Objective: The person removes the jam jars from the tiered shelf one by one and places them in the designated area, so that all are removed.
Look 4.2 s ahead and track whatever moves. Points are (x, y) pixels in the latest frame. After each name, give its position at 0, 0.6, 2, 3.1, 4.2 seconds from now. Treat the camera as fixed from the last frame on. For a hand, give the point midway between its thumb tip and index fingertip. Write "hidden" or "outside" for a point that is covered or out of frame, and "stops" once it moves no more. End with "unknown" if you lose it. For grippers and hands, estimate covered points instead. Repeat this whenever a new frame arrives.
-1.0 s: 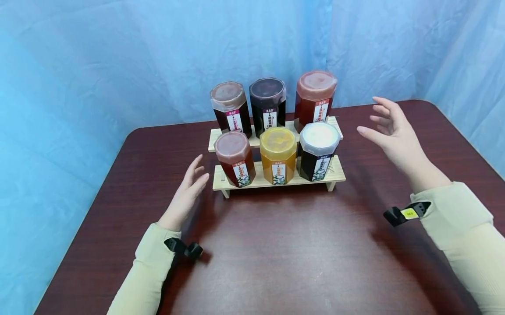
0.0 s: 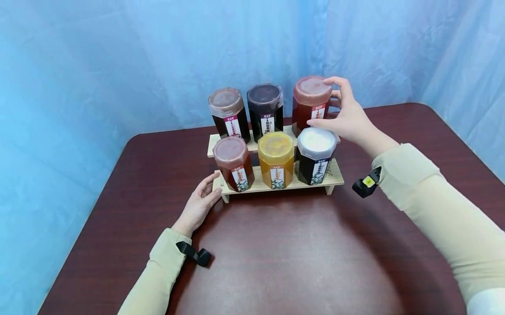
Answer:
red jam jar: (311, 105) (311, 104) (339, 103) (384, 126) (410, 142)
right hand: (319, 101) (316, 100) (349, 99) (393, 119) (419, 132)

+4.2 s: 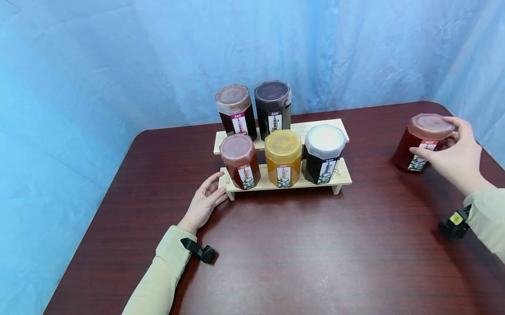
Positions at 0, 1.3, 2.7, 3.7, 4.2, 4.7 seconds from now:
red jam jar: (422, 142) (437, 134) (443, 128) stops
right hand: (431, 132) (445, 127) (457, 122) (382, 114) (348, 108) (314, 94)

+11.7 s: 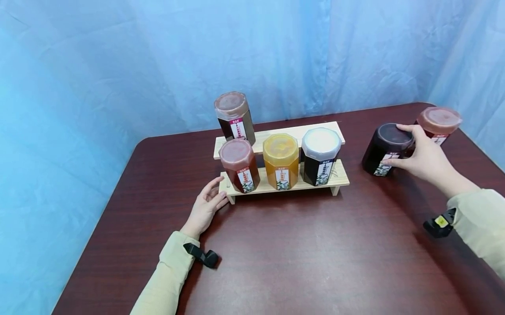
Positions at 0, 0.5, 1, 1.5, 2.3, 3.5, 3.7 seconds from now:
dark purple jam jar: (387, 150) (387, 145) (388, 139) (388, 137) (389, 138) (382, 143) (382, 143)
right hand: (392, 143) (394, 137) (394, 131) (395, 129) (399, 132) (376, 129) (365, 120)

